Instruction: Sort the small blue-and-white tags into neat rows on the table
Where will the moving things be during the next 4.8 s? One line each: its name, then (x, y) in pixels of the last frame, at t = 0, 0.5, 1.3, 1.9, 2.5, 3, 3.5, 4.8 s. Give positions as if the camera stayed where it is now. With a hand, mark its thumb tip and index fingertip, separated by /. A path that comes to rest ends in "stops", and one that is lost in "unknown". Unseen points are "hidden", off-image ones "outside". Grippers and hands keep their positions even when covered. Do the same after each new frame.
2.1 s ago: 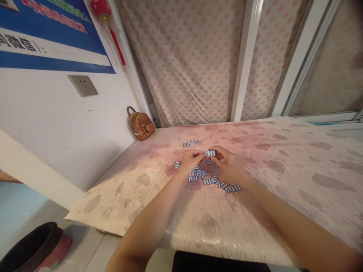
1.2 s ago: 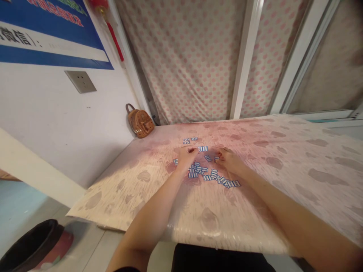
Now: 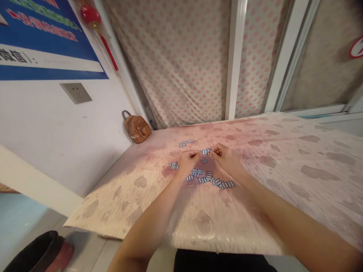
stack of blue-and-white tags: (206, 152) (205, 153) (196, 149) (196, 150) (197, 151) (195, 149) (195, 150) (204, 150)
blue-and-white tag: (204, 161) (204, 161) (204, 161) (204, 160) (205, 160) hidden hidden (208, 149)
left hand: (201, 153)/(204, 155) (201, 153)/(204, 155) (191, 151)/(193, 154) (192, 152)/(194, 155) (192, 153)/(195, 155) (191, 151)/(193, 153) (191, 151)/(193, 153) (200, 152)/(203, 153)
right hand: (212, 152)/(214, 155) (210, 154)/(208, 146) (206, 162)/(200, 158) (206, 161)/(205, 159) (206, 161)/(206, 161) (209, 151)/(209, 154) (207, 164)/(215, 166) (209, 152)/(213, 155)

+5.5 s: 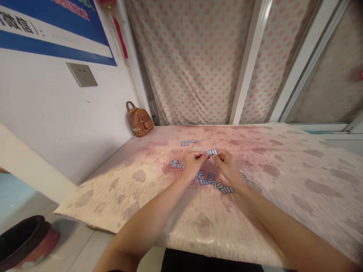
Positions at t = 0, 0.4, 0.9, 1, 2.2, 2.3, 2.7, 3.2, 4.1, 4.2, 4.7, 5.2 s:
stack of blue-and-white tags: (212, 153) (211, 154) (201, 149) (202, 149) (211, 153) (211, 153) (209, 153) (197, 146) (195, 145) (195, 146) (196, 147) (199, 150)
blue-and-white tag: (211, 178) (211, 178) (211, 177) (211, 177) (213, 152) (213, 152) hidden hidden hidden hidden hidden hidden
blue-and-white tag: (204, 181) (204, 181) (204, 181) (204, 181) (204, 181) (204, 181) (204, 181) (204, 181) (204, 181) (204, 181) (203, 182) (204, 164)
left hand: (208, 154)/(211, 155) (206, 154)/(209, 155) (197, 150)/(199, 151) (197, 150)/(199, 152) (207, 154)/(209, 156) (207, 154)/(209, 156) (204, 153)/(206, 155) (193, 148)/(195, 149) (192, 147)/(194, 149) (192, 147)/(194, 149) (192, 148)/(194, 151) (195, 151)/(197, 153)
right hand: (212, 155)/(214, 157) (215, 153)/(217, 157) (213, 181)/(212, 175) (213, 180)/(211, 175) (215, 155)/(217, 159) (215, 156)/(217, 159) (214, 156)/(217, 158) (202, 174)/(201, 172) (199, 176)/(198, 175) (202, 173)/(199, 172) (208, 182)/(208, 179) (210, 164)/(206, 163)

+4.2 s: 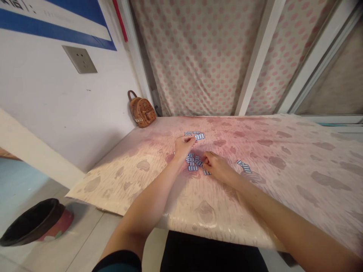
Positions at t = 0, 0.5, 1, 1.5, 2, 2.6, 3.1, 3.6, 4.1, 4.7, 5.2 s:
stack of blue-and-white tags: (199, 137) (200, 137) (203, 140) (213, 146) (214, 147) (215, 147) (208, 143) (209, 145) (210, 146) (214, 148) (215, 150)
blue-and-white tag: (207, 172) (206, 172) (207, 154) (215, 147) hidden hidden hidden hidden hidden hidden hidden
blue-and-white tag: hidden hidden (219, 174) (219, 174) (219, 174) (219, 174) (220, 174) (224, 172) (218, 151) (217, 150) hidden
left hand: (196, 138)/(198, 140) (196, 139)/(198, 141) (199, 142)/(201, 144) (210, 146)/(211, 149) (211, 147)/(213, 149) (212, 146)/(212, 149) (203, 144)/(205, 147) (205, 145)/(206, 148) (205, 146)/(206, 150) (208, 148)/(210, 150) (211, 150)/(213, 155)
right hand: (205, 164)/(203, 162) (212, 173)/(211, 170) (214, 155)/(210, 154) (219, 148)/(220, 151) (219, 148)/(221, 152) (216, 152)/(210, 145) (222, 179)/(224, 172) (224, 165)/(219, 166) (222, 151)/(221, 150) (221, 148)/(215, 145) (219, 150)/(214, 143)

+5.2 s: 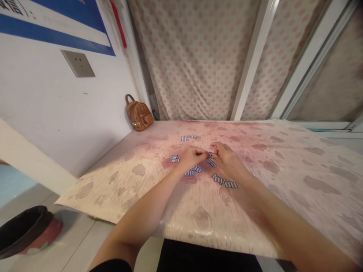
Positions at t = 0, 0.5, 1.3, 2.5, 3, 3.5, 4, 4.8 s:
stack of blue-and-white tags: (211, 155) (211, 153) (211, 149) (211, 151) (208, 154) (195, 138) stops
left hand: (207, 155)/(209, 160) (206, 153)/(208, 156) (206, 148)/(208, 149) (208, 150)/(210, 150) (202, 151)/(203, 152) (192, 138)/(191, 139) unknown
right hand: (215, 155)/(210, 148) (211, 157)/(209, 148) (218, 142)/(214, 152) (213, 152)/(212, 154) (211, 154)/(212, 158) (221, 148)/(220, 151) (225, 152)/(222, 155) (236, 141)/(234, 142)

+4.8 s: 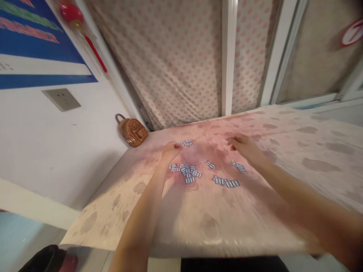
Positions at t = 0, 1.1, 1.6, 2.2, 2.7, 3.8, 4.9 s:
stack of blue-and-white tags: (219, 181) (216, 173) (214, 161) (207, 153) (206, 152) (210, 155) (210, 155)
blue-and-white tag: (235, 164) (232, 165) (218, 162) (219, 153) (213, 149) (212, 156) hidden
right hand: (228, 138)/(226, 140) (234, 164)/(235, 163) (217, 162)/(223, 164) (216, 146)/(221, 149) (215, 151)/(217, 151) (215, 153)/(210, 150) (211, 157)/(207, 149)

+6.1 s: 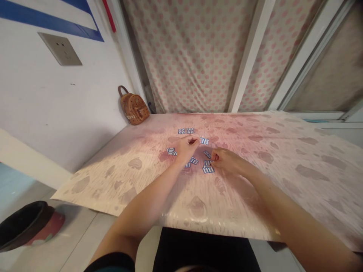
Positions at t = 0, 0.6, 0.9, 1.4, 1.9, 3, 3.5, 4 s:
blue-and-white tag: (208, 163) (209, 157) (216, 145) (212, 146) hidden hidden hidden hidden
left hand: (200, 140)/(201, 142) (199, 141)/(201, 142) (202, 143)/(203, 145) (204, 143)/(205, 145) (208, 143)/(207, 146) (206, 142)/(206, 144) (199, 139)/(200, 141) (200, 140)/(201, 142)
right hand: (214, 163)/(215, 162) (214, 156)/(211, 156) (220, 146)/(217, 148) (217, 145)/(219, 149) (216, 145)/(219, 149) (213, 148)/(209, 143) (210, 172)/(208, 167) (212, 160)/(209, 161)

